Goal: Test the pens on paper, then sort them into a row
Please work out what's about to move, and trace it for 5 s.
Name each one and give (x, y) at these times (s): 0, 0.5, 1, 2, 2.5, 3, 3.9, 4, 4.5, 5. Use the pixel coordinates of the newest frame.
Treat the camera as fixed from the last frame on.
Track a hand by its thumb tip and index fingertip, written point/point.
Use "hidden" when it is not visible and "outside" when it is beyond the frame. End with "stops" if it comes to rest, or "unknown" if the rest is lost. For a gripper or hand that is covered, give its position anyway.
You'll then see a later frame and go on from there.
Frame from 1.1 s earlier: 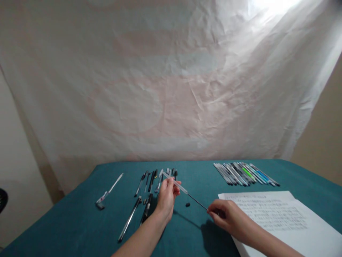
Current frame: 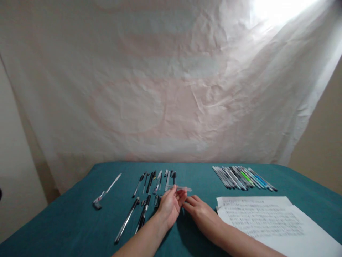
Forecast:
translucent pen barrel: (179, 188) (185, 194) (188, 195) (189, 196) (189, 197) (189, 196) (191, 196) stops
small black pen end plug: (188, 206) (197, 201) (205, 196) (205, 199) hidden hidden hidden hidden hidden hidden
left hand: (177, 186)/(178, 189) (185, 193)/(184, 194) (187, 195)/(186, 195) (189, 196)/(187, 196) (190, 196)/(188, 196) (190, 197)/(187, 196) (192, 196)/(189, 195) stops
right hand: (188, 212)/(180, 211) (202, 208)/(198, 207) (209, 198)/(207, 198) (207, 202)/(206, 201) (207, 202)/(209, 211) (207, 201)/(208, 209) (209, 200)/(208, 207) (210, 198)/(209, 209) stops

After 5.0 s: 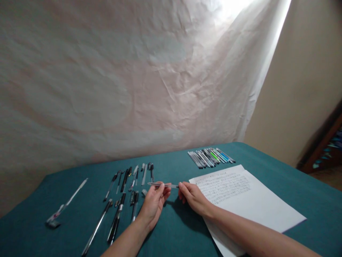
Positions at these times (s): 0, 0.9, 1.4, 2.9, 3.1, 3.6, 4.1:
translucent pen barrel: (164, 185) (162, 186) (166, 187) (267, 175) (270, 177) stops
left hand: (165, 186)/(164, 184) (163, 186)/(161, 185) (165, 187)/(164, 187) (199, 241)/(207, 216) (201, 238)/(208, 214) stops
right hand: (181, 184)/(181, 196) (180, 186)/(180, 199) (177, 193)/(175, 188) (254, 175)/(255, 180) (257, 176)/(257, 180) (257, 178)/(261, 184) (257, 178)/(260, 184)

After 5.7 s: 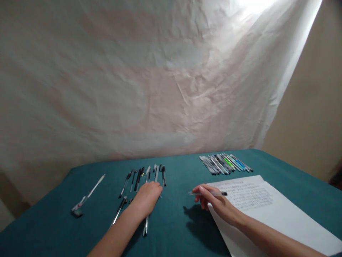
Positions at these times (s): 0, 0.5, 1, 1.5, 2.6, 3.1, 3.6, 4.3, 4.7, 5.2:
translucent pen barrel: (208, 193) (209, 193) (206, 194) (204, 196) (199, 192) (201, 179) (248, 164) (245, 164) stops
small black pen end plug: (225, 193) (227, 194) (222, 191) (220, 191) (215, 185) hidden hidden hidden hidden hidden
translucent pen cap: hidden (180, 196) (184, 200) (186, 204) (185, 198) (186, 178) hidden hidden hidden hidden
left hand: (158, 194)/(162, 198) (178, 199)/(180, 198) (182, 205)/(184, 204) (185, 207)/(188, 206) (183, 202)/(186, 203) (177, 196)/(179, 188) (181, 203)/(185, 199) (179, 206)/(183, 201) (176, 209)/(179, 205) (175, 208)/(177, 207)
right hand: (202, 189)/(196, 194) (203, 193)/(202, 194) (201, 194)/(200, 199) (199, 197)/(197, 201) (205, 187)/(200, 190) (216, 181)/(214, 184) (256, 167)/(257, 169) unknown

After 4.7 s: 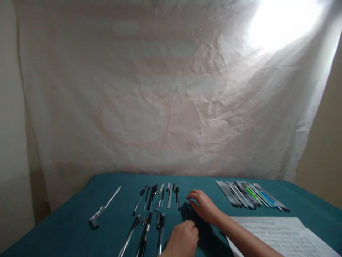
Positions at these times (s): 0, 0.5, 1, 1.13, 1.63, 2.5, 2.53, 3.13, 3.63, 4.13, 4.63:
clear pen with black grip: (177, 198) (182, 197) (198, 209) (198, 212) (201, 216) (197, 214) (196, 214) (191, 217) (190, 217) (191, 215) (194, 206)
ink refill with metal tip: hidden hidden hidden hidden hidden (190, 209) (190, 209) (171, 196) (172, 194) (181, 197) (188, 190)
left hand: (196, 241)/(199, 236) (194, 239)/(196, 239) (195, 237)/(199, 238) (195, 236)/(200, 237) (197, 236)/(202, 235) (192, 211)/(188, 208) (192, 211)/(187, 208) (169, 191)/(168, 189) (171, 191)/(170, 189) (184, 200)/(186, 198) (180, 198)/(183, 199)
right hand: (192, 201)/(187, 200) (183, 210)/(179, 207) (201, 228)/(196, 229) (203, 232)/(197, 234) (207, 225)/(201, 212) (203, 229)/(202, 233) (203, 229)/(202, 232) (202, 235)/(199, 237) (202, 235)/(199, 237) (203, 230)/(196, 229) (207, 221)/(200, 222)

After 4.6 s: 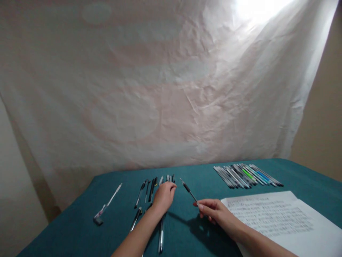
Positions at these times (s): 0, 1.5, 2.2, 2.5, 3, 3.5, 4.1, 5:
left hand: (175, 188)/(178, 188) (180, 186)/(180, 182) (175, 182)/(175, 179) (175, 183)/(176, 179) (179, 186)/(179, 181) stops
right hand: (200, 206)/(194, 207) (203, 205)/(196, 206) (200, 211)/(195, 211) (200, 210)/(195, 211) (199, 211)/(194, 211) (199, 207)/(198, 208) (200, 206)/(200, 208) (201, 202)/(201, 210)

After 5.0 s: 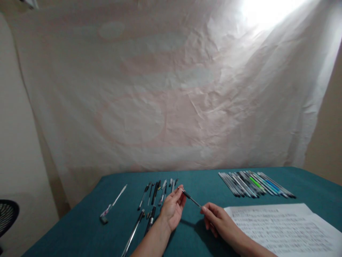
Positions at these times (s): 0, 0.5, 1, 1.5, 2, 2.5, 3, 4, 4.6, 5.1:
clear pen with black grip: (193, 201) (193, 201) (194, 198) (214, 202) (302, 203) outside outside outside outside (307, 224)
left hand: (182, 191)/(181, 187) (182, 191)/(182, 187) (186, 192)/(187, 188) (201, 198)/(209, 201) outside/(241, 256) outside outside outside outside outside
right hand: (203, 207)/(203, 216) (203, 208)/(204, 216) (205, 207)/(202, 211) (211, 202)/(204, 195) (291, 198)/(284, 199) (340, 228)/(338, 231) outside outside outside (284, 220)/(278, 221)

